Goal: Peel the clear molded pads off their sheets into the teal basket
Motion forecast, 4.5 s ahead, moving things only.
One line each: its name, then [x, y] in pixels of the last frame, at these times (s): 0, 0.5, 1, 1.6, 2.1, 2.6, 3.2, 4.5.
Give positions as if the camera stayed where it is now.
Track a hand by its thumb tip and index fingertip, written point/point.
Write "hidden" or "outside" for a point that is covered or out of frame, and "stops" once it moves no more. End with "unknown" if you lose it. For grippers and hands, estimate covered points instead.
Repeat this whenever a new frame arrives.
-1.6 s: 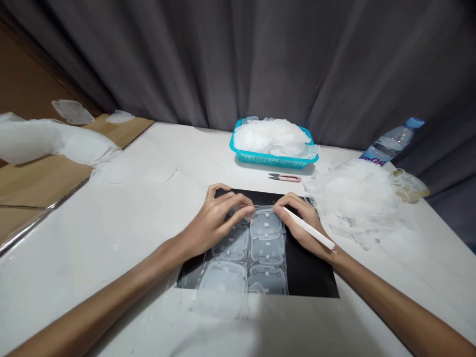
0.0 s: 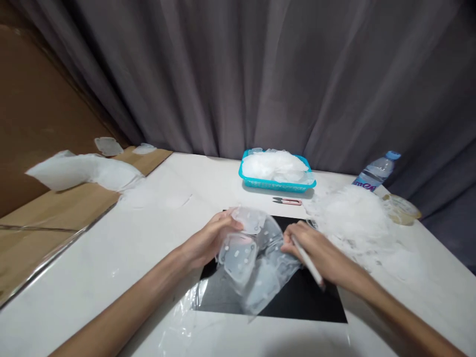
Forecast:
white craft knife: [307, 261] [292, 205] [285, 238] [318, 282] [317, 268] [314, 221] [326, 233] [308, 240]
clear molded pad sheet: [257, 260] [279, 257] [250, 247] [255, 256] [262, 259] [273, 251] [267, 258] [262, 263]
clear molded pad: hidden hidden hidden hidden hidden [283, 207] [277, 225] [277, 223]
clear molded pad: hidden hidden hidden hidden hidden [254, 228] [248, 244] hidden
clear molded pad: hidden hidden hidden hidden hidden [284, 232] [280, 254] [278, 254]
left hand: [245, 226]/[244, 221] [275, 281]/[278, 282] [240, 246]/[235, 268] [244, 281]/[247, 309] [244, 239]/[237, 238] [273, 275]/[288, 262] [274, 278]/[274, 270] [281, 244]/[275, 213]
right hand: [286, 243]/[292, 247] [271, 201]/[273, 204] [252, 222]/[257, 226] [290, 252]/[282, 249] [294, 253]/[291, 238] [297, 201]/[296, 206] [302, 217]/[285, 229] [286, 239]/[285, 240]

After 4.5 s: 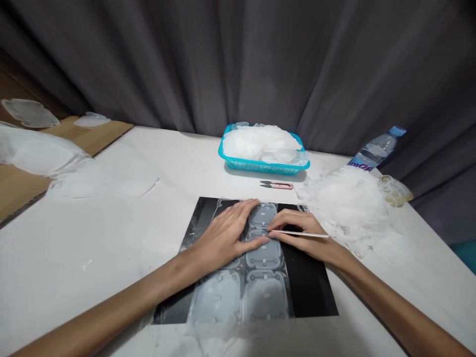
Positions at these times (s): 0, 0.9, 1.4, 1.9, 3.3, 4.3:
white craft knife: [299, 234] [298, 248] [296, 254] [297, 255] [301, 237] [302, 232]
clear molded pad: [263, 215] [263, 215] [263, 215] [260, 213] [255, 212] [241, 208]
left hand: [268, 239]/[260, 203] [267, 240]/[260, 204] [269, 238]/[249, 204] [267, 228]/[248, 235] [270, 209]/[256, 217] [253, 196]/[243, 192]
right hand: [273, 234]/[272, 235] [273, 239]/[264, 237] [270, 236]/[262, 225] [271, 232]/[264, 222] [274, 216]/[271, 213] [289, 209]/[281, 202]

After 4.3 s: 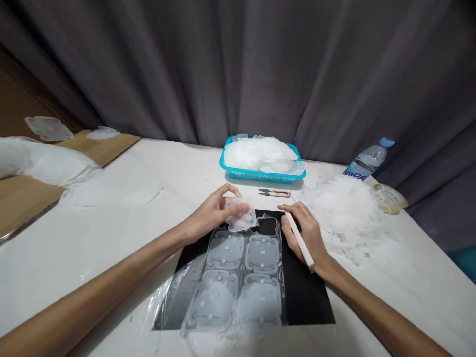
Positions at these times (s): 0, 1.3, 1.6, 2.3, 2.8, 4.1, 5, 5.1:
white craft knife: [299, 239] [299, 234] [299, 238] [302, 268] [294, 254] [262, 288] [263, 309] [261, 314]
clear molded pad: [240, 215] [230, 213] [240, 227] [249, 237] [229, 139] hidden hidden hidden
left hand: [252, 204]/[242, 201] [240, 198]/[236, 202] [253, 212]/[247, 217] [261, 225]/[255, 229] [232, 126]/[231, 134] [216, 285]/[236, 236] [217, 284]/[237, 235] [218, 282]/[234, 233]
right hand: [286, 217]/[278, 210] [280, 212]/[279, 216] [279, 214]/[276, 216] [272, 237]/[266, 236] [271, 225]/[261, 220] [231, 285]/[228, 285] [227, 280]/[230, 282] [227, 279]/[228, 277]

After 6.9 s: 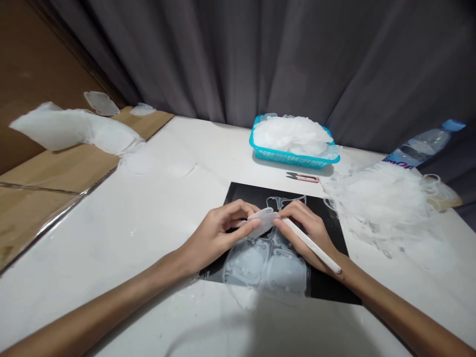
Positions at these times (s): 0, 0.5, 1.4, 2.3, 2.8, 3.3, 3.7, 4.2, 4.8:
white craft knife: [310, 244] [317, 238] [305, 259] [311, 255] [310, 255] [312, 251] [351, 152] [329, 153] [328, 238]
clear molded pad sheet: [268, 252] [268, 252] [268, 255] [269, 255] [273, 261] [272, 257] [274, 243] [266, 242] [265, 240]
clear molded pad: [261, 221] [252, 229] [250, 241] [250, 235] [255, 243] [255, 241] [321, 128] [305, 120] hidden
clear molded pad: [283, 240] [285, 235] hidden hidden hidden hidden [295, 229] [287, 219] [286, 211]
left hand: [260, 223]/[255, 225] [266, 224]/[257, 228] [271, 232]/[267, 235] [258, 214]/[256, 219] [265, 223]/[260, 228] [266, 222]/[261, 226] [265, 262]/[280, 245] [261, 251]/[271, 227] [279, 239]/[278, 224]
right hand: [277, 224]/[276, 223] [288, 214]/[279, 214] [274, 232]/[271, 234] [283, 223]/[275, 224] [273, 235]/[269, 234] [273, 235]/[273, 238] [335, 119]/[333, 129] [313, 131]/[303, 134] [294, 232]/[291, 232]

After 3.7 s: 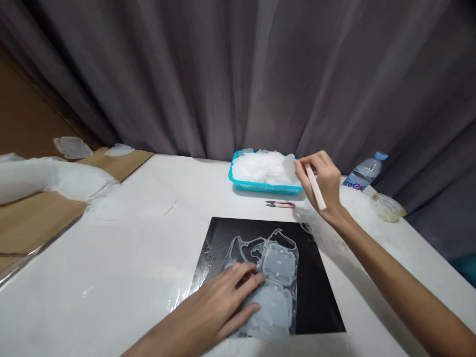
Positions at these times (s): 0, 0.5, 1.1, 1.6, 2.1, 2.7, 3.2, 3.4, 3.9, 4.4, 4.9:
white craft knife: [315, 186] [300, 188] [310, 268] [307, 269] [313, 293] [311, 289] [304, 289] [312, 296] [345, 240] [341, 270] [317, 287]
clear molded pad sheet: [262, 281] [254, 281] [253, 279] [253, 277] [253, 277] [253, 277] [253, 277] [254, 278] [259, 280] [257, 287] [255, 290]
clear molded pad: [291, 168] [277, 162] hidden hidden hidden hidden hidden hidden hidden hidden hidden
clear molded pad: [280, 263] [272, 253] [270, 245] [272, 244] [272, 244] [272, 244] [272, 244] [270, 242] [304, 220] [276, 247] [270, 248]
left hand: [254, 306]/[268, 283] [249, 293]/[258, 263] [266, 276]/[265, 259] [275, 269]/[270, 250] [274, 270]/[269, 250] [272, 273]/[272, 249] [274, 270]/[249, 250] [273, 264]/[245, 258] [276, 267]/[257, 273] [281, 255]/[276, 248] [281, 250]/[270, 252]
right hand: [299, 162]/[299, 169] [284, 170]/[278, 172] [279, 267]/[277, 267] [280, 268]/[275, 267] [283, 270]/[281, 271] [281, 268]/[278, 270] [277, 269]/[269, 254] [280, 267]/[270, 254] [317, 219]/[310, 220] [299, 258]/[285, 240] [282, 266]/[281, 264]

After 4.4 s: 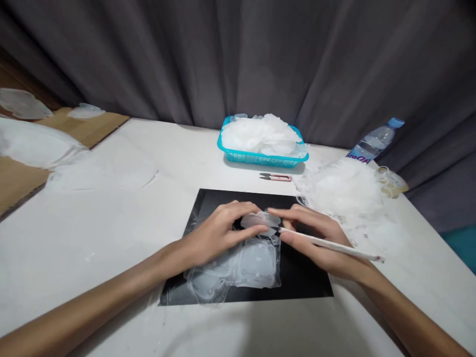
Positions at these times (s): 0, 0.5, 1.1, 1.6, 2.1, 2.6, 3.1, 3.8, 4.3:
white craft knife: [331, 245] [303, 260] [305, 259] [307, 276] [306, 239] [299, 261] [309, 230] [298, 250] [289, 245]
clear molded pad: [260, 221] [255, 222] [243, 239] [237, 225] [237, 224] [243, 232] [243, 232] [227, 148] [237, 126]
left hand: [267, 229]/[262, 222] [266, 224]/[254, 226] [264, 230]/[261, 231] [247, 201]/[244, 206] [251, 204]/[245, 209] [255, 209]/[248, 214] [254, 209]/[248, 214] [239, 142]/[231, 145] [250, 154]/[256, 135]
right hand: [285, 233]/[271, 213] [267, 239]/[266, 238] [267, 242]/[267, 230] [274, 236]/[273, 245] [294, 210]/[284, 202] [267, 233]/[266, 232] [283, 208]/[286, 204] [279, 217]/[271, 213] [271, 216]/[270, 210]

